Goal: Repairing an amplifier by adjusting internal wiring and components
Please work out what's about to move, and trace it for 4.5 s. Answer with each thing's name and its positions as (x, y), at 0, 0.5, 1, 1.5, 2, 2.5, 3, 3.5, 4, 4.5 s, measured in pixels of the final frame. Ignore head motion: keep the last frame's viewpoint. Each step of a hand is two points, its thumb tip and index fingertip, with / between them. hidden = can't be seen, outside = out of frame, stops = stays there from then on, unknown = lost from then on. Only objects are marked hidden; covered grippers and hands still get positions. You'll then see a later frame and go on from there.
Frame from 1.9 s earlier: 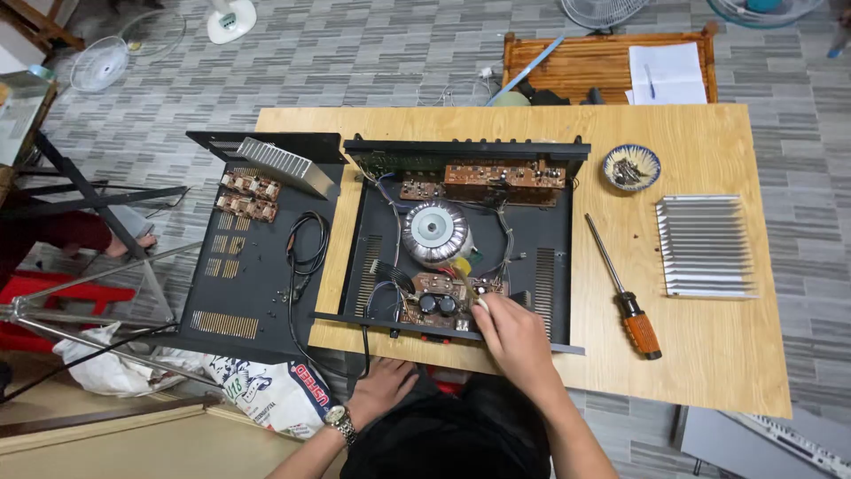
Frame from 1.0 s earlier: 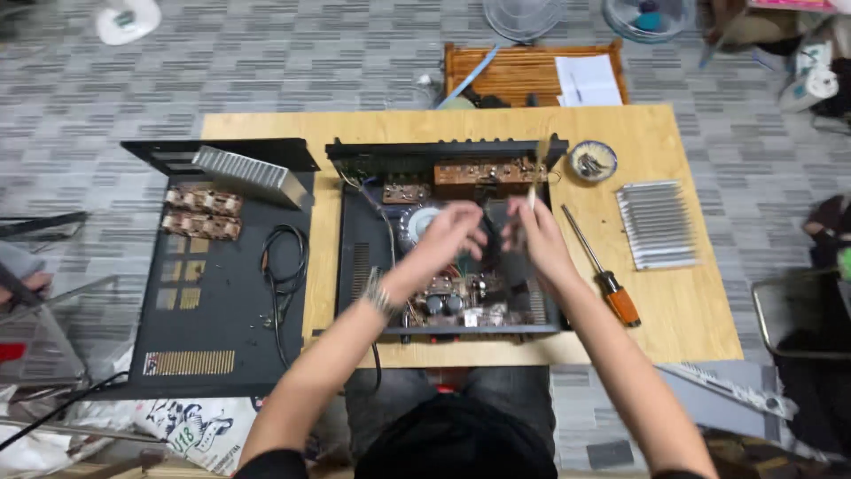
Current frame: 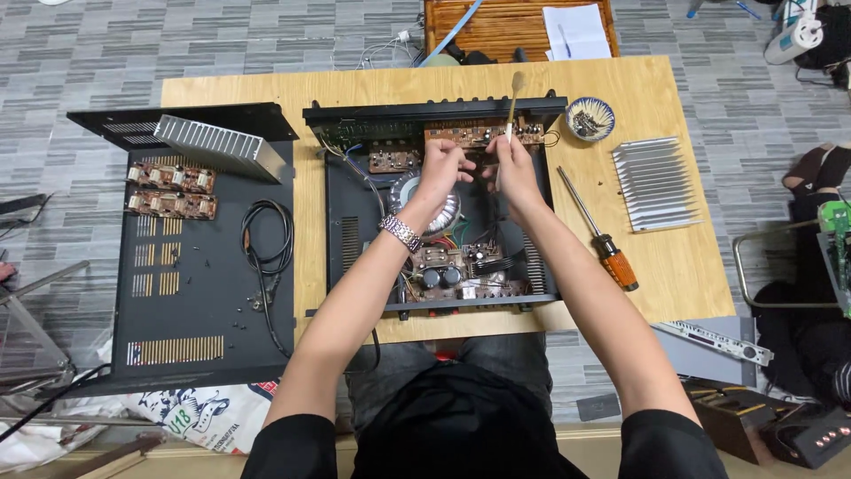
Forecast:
white-handled toothbrush: (509, 125) (509, 122) (501, 123) (503, 123) (507, 122) (510, 121) (509, 123) (510, 124) (503, 130) (493, 135)
right hand: (503, 137)/(488, 150) (503, 135)/(488, 152) (497, 134)/(483, 151) (500, 131)/(488, 149) (501, 132)/(489, 149) (504, 131)/(495, 148) (502, 133)/(493, 151) (505, 132)/(496, 148) (497, 139)/(487, 156) (486, 146)/(477, 159)

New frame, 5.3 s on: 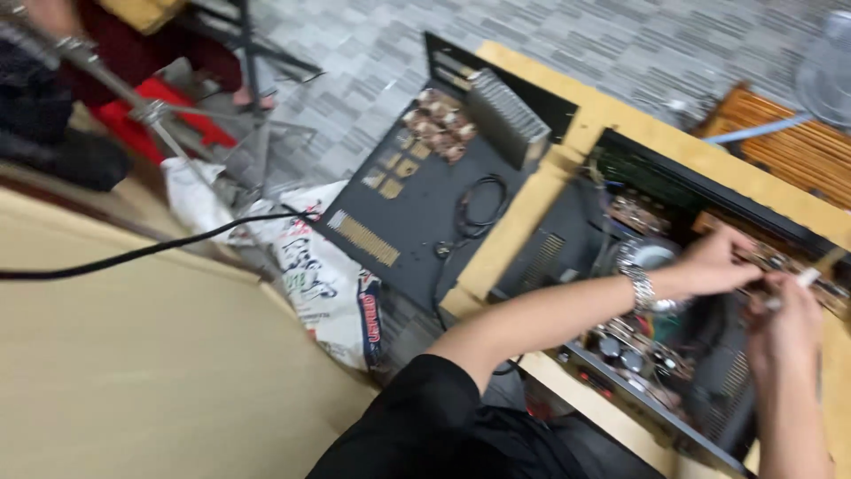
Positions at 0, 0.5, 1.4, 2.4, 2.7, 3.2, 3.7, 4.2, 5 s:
white-handled toothbrush: (804, 279) (802, 274) (797, 265) (802, 320) (804, 320) (808, 321) (813, 322) (811, 322) (795, 322)
left hand: (759, 272)/(753, 249) (776, 269)/(762, 274) (741, 261)/(730, 242) (742, 259)/(752, 246) stops
right hand: (774, 280)/(773, 279) (747, 290)/(751, 270) (789, 274)/(763, 277) (803, 340)/(810, 322) (804, 342)/(809, 313) (806, 344)/(809, 313) (811, 343)/(816, 313) (805, 344)/(813, 313) (793, 342)/(796, 311)

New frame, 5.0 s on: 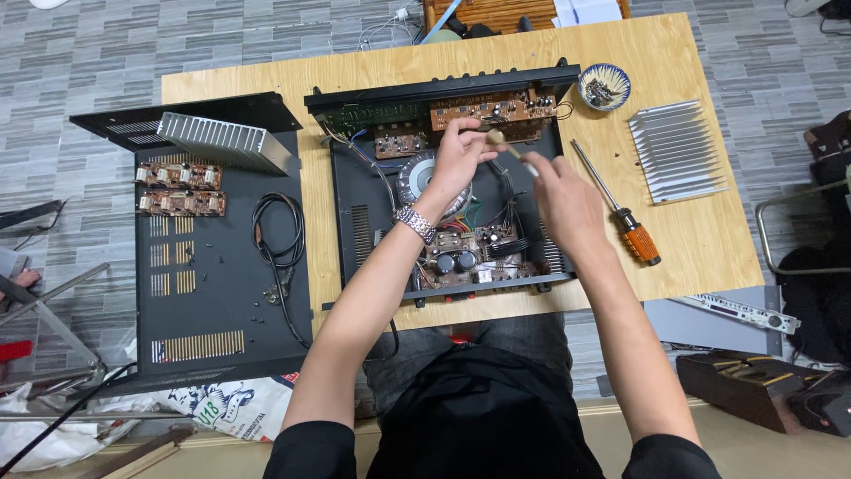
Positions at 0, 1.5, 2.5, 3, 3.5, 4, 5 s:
white-handled toothbrush: (528, 166) (527, 163) (539, 162) (537, 164) (532, 169) (534, 160) (532, 112)
left hand: (480, 141)/(476, 122) (479, 144)/(476, 122) (490, 145)/(495, 131) stops
right hand: (537, 181)/(523, 158) (537, 181)/(523, 158) (549, 176)/(543, 154) (543, 181)/(537, 159) (537, 182)/(535, 164) (533, 184)/(528, 167) (517, 102)/(537, 110)

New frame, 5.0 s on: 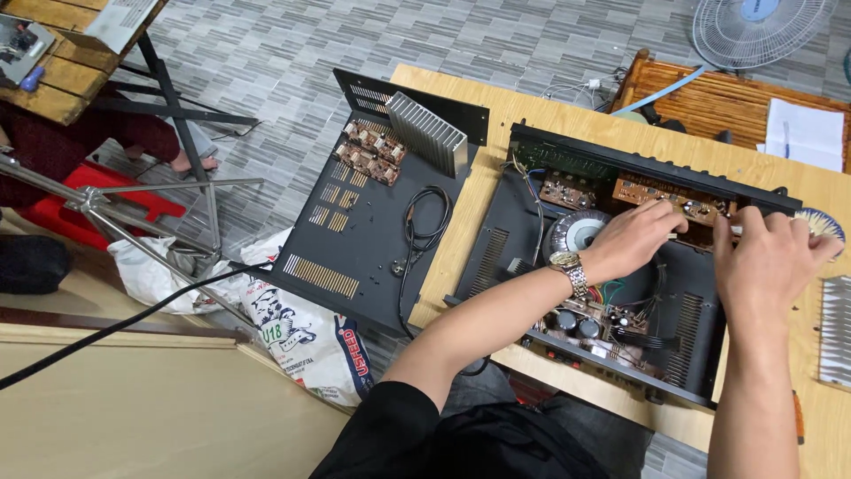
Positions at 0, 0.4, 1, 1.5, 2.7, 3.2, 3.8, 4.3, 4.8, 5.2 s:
white-handled toothbrush: (734, 229) (732, 233) (729, 239) (724, 245) (725, 243) (729, 237) (735, 239) (732, 235) (740, 269) (714, 247)
left hand: (665, 233)/(680, 230) (669, 239)/(675, 236) (665, 240)/(676, 236) (673, 246)/(673, 237) (676, 233)/(678, 228) (680, 230)/(677, 222) (675, 230)/(671, 228) (671, 230)/(666, 228) (649, 237)/(634, 237) (650, 238)/(634, 236)
right hand: (721, 213)/(741, 230) (703, 235)/(714, 227) (698, 226)/(710, 235) (697, 225)/(709, 237) (710, 224)/(718, 237) (713, 225)/(724, 234) (722, 224)/(730, 237) (716, 221)/(727, 232) (740, 275)/(727, 262) (707, 244)/(695, 231)

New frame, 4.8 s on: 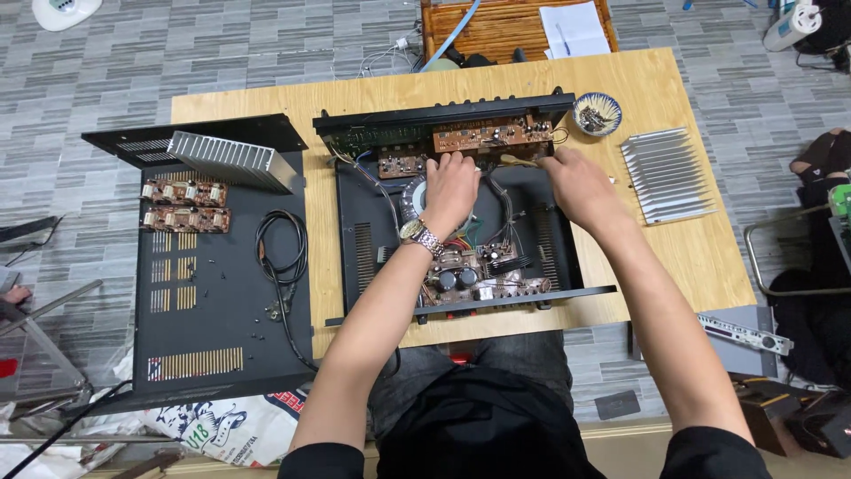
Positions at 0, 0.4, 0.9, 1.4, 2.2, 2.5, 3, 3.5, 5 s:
white-handled toothbrush: (552, 168) (527, 158) (541, 167) (530, 152) (534, 154) (551, 171) (528, 156) (515, 174) (490, 165)
left hand: (481, 171)/(470, 176) (481, 172)/(469, 175) (484, 177)/(475, 177) (486, 180)/(482, 167) (485, 184)/(488, 170) (485, 183)/(488, 170) (486, 186)/(486, 170) (492, 198)/(491, 181) (490, 196)/(486, 181)
right hand: (553, 173)/(542, 166) (521, 158)/(508, 151) (551, 178)/(544, 168) (536, 165)/(531, 150) (542, 165)/(539, 157) (560, 184)/(558, 180) (535, 167)/(530, 158) (529, 185)/(525, 178) (509, 176)/(503, 177)

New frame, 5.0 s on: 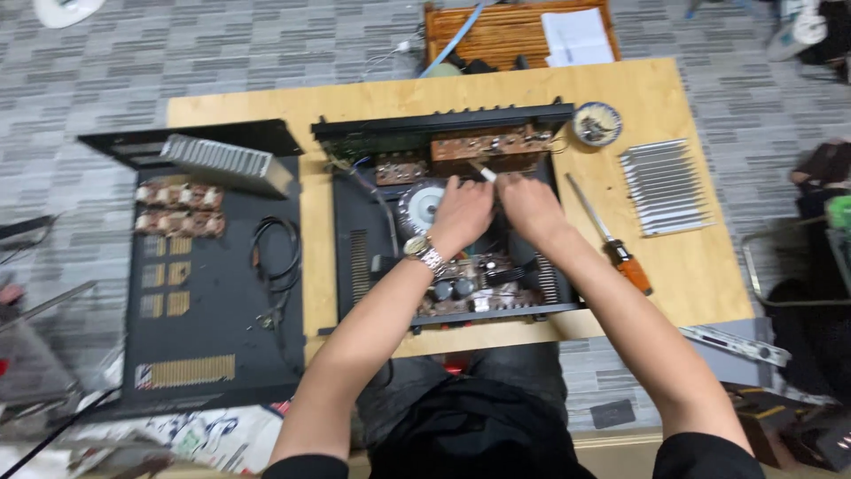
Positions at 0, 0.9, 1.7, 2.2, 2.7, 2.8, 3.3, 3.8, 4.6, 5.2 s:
white-handled toothbrush: (492, 178) (532, 185) (488, 164) (493, 167) (620, 224) (618, 213) (607, 212) stops
dark wire bundle with white connector: hidden (501, 212) (482, 214) (482, 214) (498, 210) (499, 209) (504, 214) (500, 220) (503, 215) (501, 222)
left hand: (492, 210)/(487, 194) (486, 175)/(479, 169) (454, 173)/(464, 167) (463, 171)/(472, 167) (472, 168)/(473, 172) (470, 169)/(474, 166) (474, 172)/(475, 165) (470, 170)/(473, 170) (472, 188)/(474, 162) (473, 189)/(473, 161)
right hand: (511, 189)/(504, 190) (533, 199)/(540, 193) (485, 173)/(489, 176) (494, 177)/(496, 171) (628, 231)/(632, 236) (625, 220)/(630, 224) (495, 178)/(498, 169) (485, 169)/(479, 177) (485, 161)/(480, 171) (498, 173)/(496, 179)

